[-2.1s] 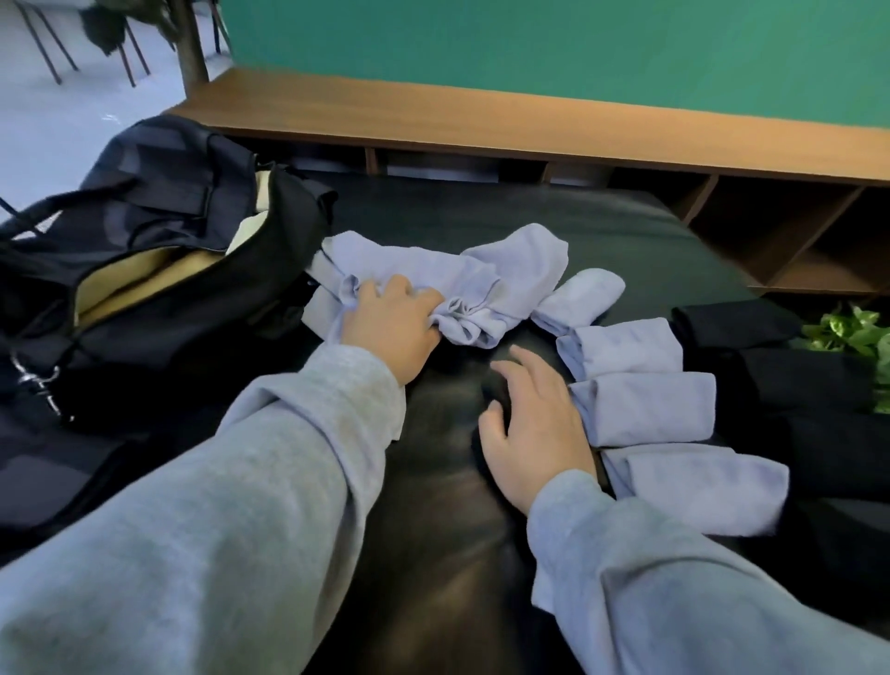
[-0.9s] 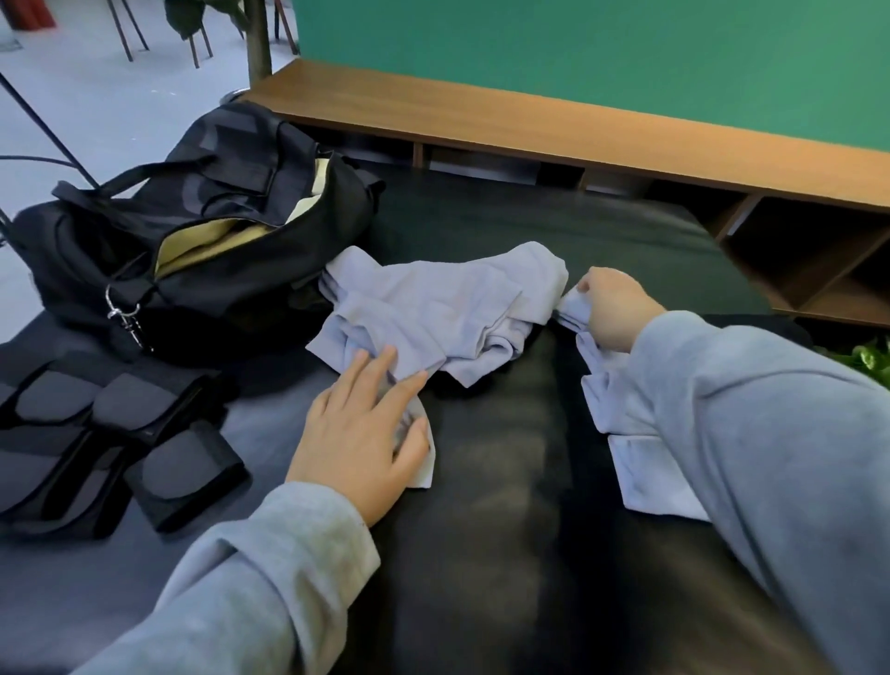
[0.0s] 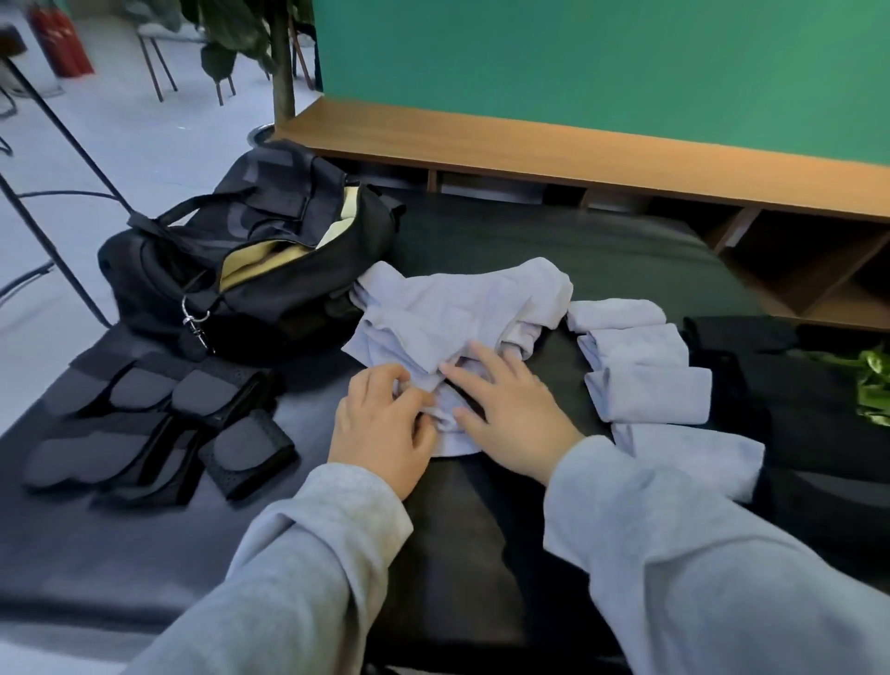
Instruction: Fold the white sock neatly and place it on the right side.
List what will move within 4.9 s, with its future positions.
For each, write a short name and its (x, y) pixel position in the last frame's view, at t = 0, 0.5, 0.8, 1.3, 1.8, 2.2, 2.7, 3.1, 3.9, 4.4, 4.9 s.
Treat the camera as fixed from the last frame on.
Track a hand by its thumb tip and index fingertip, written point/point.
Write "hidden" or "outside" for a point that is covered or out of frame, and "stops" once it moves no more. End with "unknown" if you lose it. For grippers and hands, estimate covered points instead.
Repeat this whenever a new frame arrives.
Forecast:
white sock: (442, 415) (412, 470) (430, 482) (476, 495) (488, 517) (503, 482) (503, 523) (505, 510) (516, 506) stops
left hand: (420, 419)/(420, 417) (424, 488)/(425, 493) (441, 502)/(451, 462) (502, 593)/(464, 507) (467, 586)/(486, 535) (458, 596)/(482, 567) (510, 659)/(497, 546) (507, 652)/(471, 516) (470, 582)/(487, 543) (456, 550)/(456, 550) (457, 527)/(451, 513)
right hand: (457, 400)/(440, 360) (440, 406)/(445, 372) (472, 510)/(454, 468) (529, 519)/(527, 533) (517, 501)/(499, 462) (536, 404)/(532, 376) (510, 468)/(501, 399) (538, 565)/(534, 491) (546, 655)/(537, 575) (575, 557)/(561, 539) (567, 527)/(573, 519)

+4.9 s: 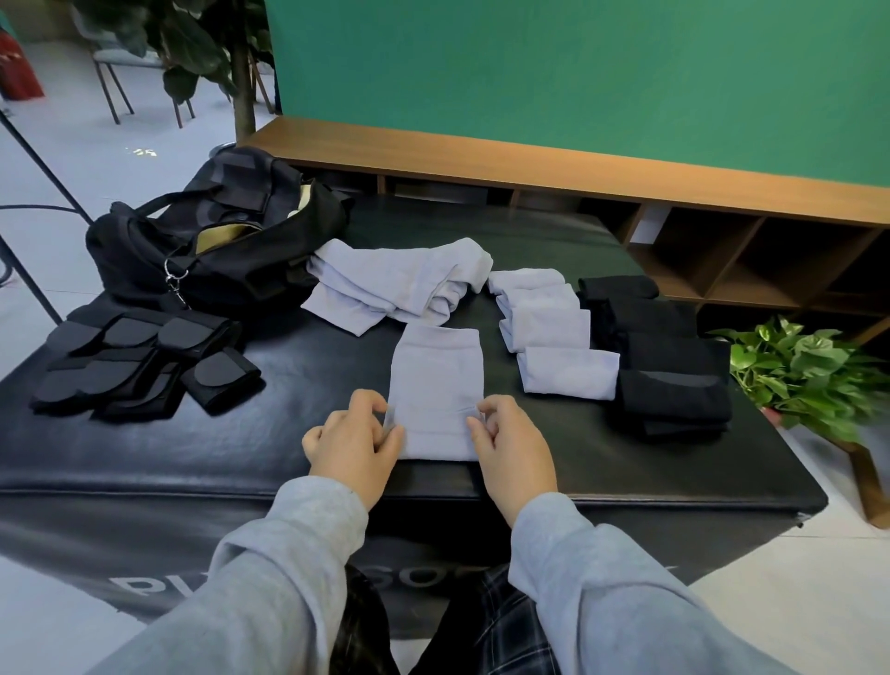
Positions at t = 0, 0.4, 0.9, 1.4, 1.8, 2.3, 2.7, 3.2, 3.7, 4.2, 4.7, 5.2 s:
white sock: (435, 395) (437, 394) (439, 389) (438, 388) (437, 386) (436, 380) (441, 391) (432, 394) (452, 393) (475, 415) (480, 414) (557, 433)
left hand: (389, 417)/(384, 404) (427, 468)/(419, 415) (398, 430)/(406, 429) (400, 409)/(395, 400) (395, 396)/(376, 371) (409, 415)/(413, 377) (398, 403)/(402, 389) (391, 394)/(377, 410) (390, 409)/(413, 399) (382, 410)/(404, 400) stops
right hand: (471, 412)/(477, 409) (459, 449)/(450, 423) (464, 447)/(457, 429) (472, 412)/(484, 398) (477, 404)/(480, 395) (464, 421)/(461, 373) (473, 412)/(473, 404) (471, 406)/(472, 376) (431, 436)/(427, 399) (458, 466)/(459, 449) (420, 447)/(420, 406) (489, 453)/(502, 404)

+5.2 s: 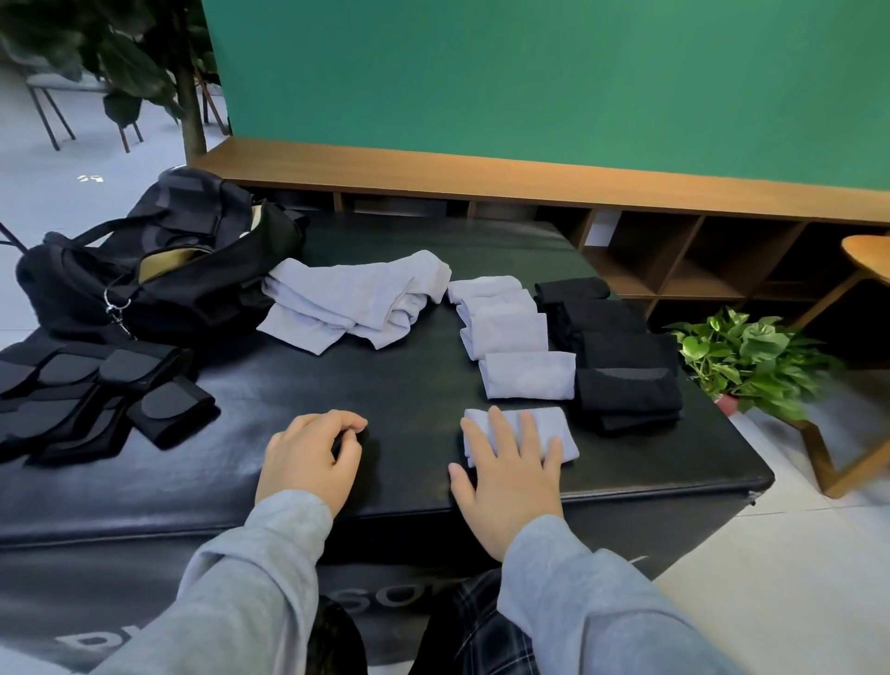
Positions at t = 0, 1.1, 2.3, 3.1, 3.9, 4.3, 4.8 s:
white sock: (520, 436) (547, 430) stops
white sock: hidden hidden (341, 315) (335, 307) (351, 276) (354, 199) (349, 262)
left hand: (344, 431)/(366, 421) (376, 378)/(370, 337) (374, 391)/(362, 350) (364, 358)/(370, 321) (313, 276)/(339, 256) (334, 192)/(349, 162) (332, 286)/(349, 254)
right hand: (454, 461)/(465, 411) (393, 401)/(400, 364) (415, 390)/(420, 356) (393, 384)/(396, 340) (385, 336)/(383, 299) (356, 333)/(358, 301) (371, 330)/(387, 284)

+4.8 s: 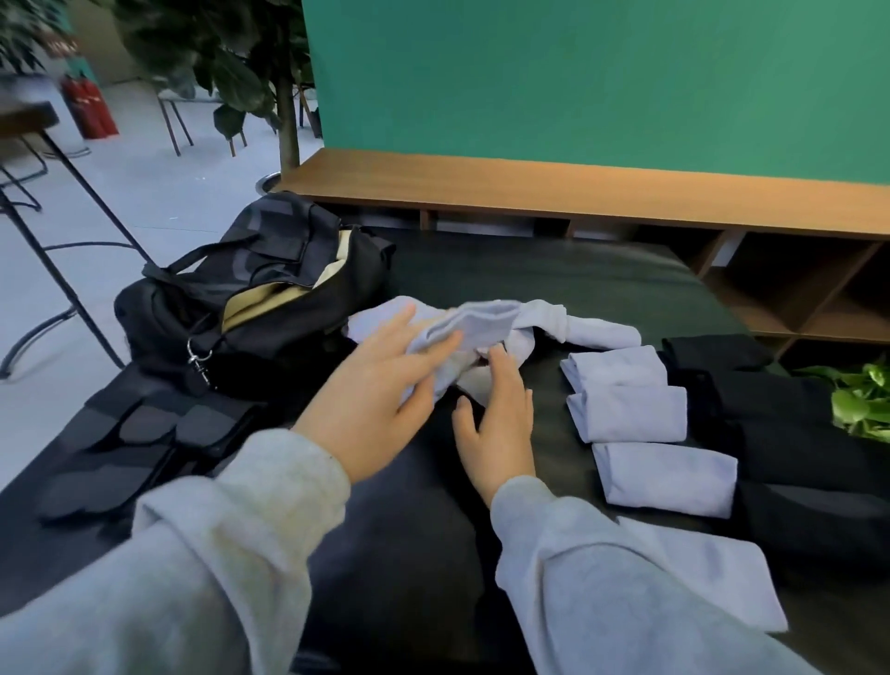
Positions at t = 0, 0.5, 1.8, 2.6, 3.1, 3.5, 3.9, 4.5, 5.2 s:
white sock: (452, 338) (418, 422) (431, 463) (438, 485) (442, 480) (446, 476) (447, 480) (457, 495) (469, 505)
left hand: (429, 371)/(451, 325) (409, 528)/(421, 554) (418, 552)/(413, 525) (390, 538)/(383, 500) (399, 539)/(410, 517) (406, 544)/(410, 484) (394, 517)/(379, 463) (400, 507)/(369, 469) (412, 521)/(388, 467)
right hand: (464, 401)/(486, 344) (485, 512)/(471, 493) (492, 522)/(477, 501) (499, 513)/(494, 497) (506, 520)/(487, 507) (493, 551)/(471, 497) (504, 504)/(504, 481) (516, 502)/(527, 470) (519, 544)/(545, 477)

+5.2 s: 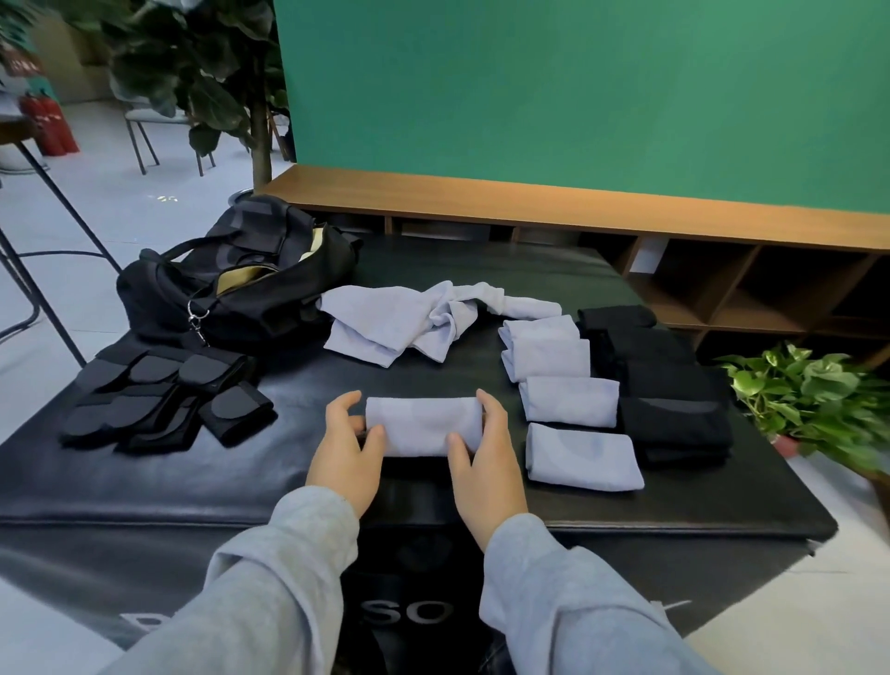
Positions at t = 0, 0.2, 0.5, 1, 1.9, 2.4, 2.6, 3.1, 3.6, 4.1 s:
white sock: (423, 426) (458, 406) (552, 406) (586, 441) (574, 435) (602, 444) stops
left hand: (377, 424)/(358, 388) (410, 402)/(396, 374) (495, 405)/(508, 399) (555, 439)/(562, 421) (545, 478)/(533, 428) (471, 433)/(459, 389) (433, 413)/(420, 369) (415, 375)/(413, 349) (418, 362)/(400, 339) (407, 370)/(409, 350)
right hand: (455, 429)/(475, 385) (496, 416)/(515, 377) (582, 415)/(593, 390) (638, 446)/(622, 421) (571, 441)/(591, 404) (523, 438)/(536, 377) (484, 424)/(502, 371) (443, 415)/(456, 381) (439, 405)/(452, 374) (445, 401)/(453, 372)

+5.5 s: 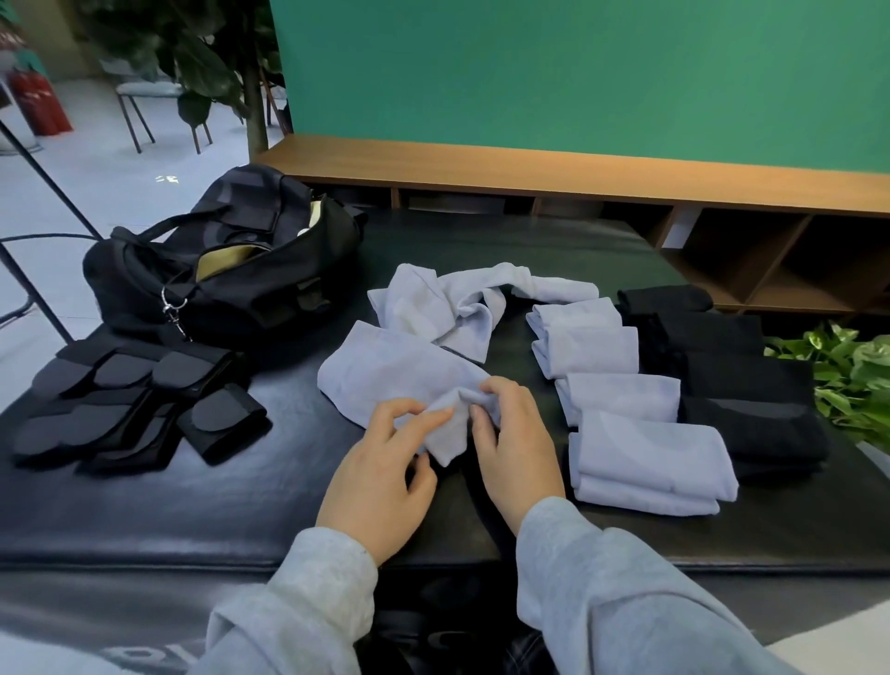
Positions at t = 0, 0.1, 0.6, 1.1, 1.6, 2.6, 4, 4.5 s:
white sock: (403, 383) (400, 383) (398, 414) (387, 436) (389, 421) (448, 330) (414, 446) (413, 447)
left hand: (424, 457)/(452, 410) (420, 457)/(444, 414) (408, 499)/(418, 493) (384, 487)/(385, 489) (378, 471)/(381, 478) (430, 403)/(421, 397) (391, 488)/(360, 519) (428, 578)/(430, 481)
right hand: (474, 404)/(474, 389) (474, 416)/(466, 399) (482, 479)/(455, 430) (457, 479)/(459, 498) (451, 469)/(454, 490) (497, 377)/(492, 339) (465, 487)/(472, 491) (454, 515)/(429, 466)

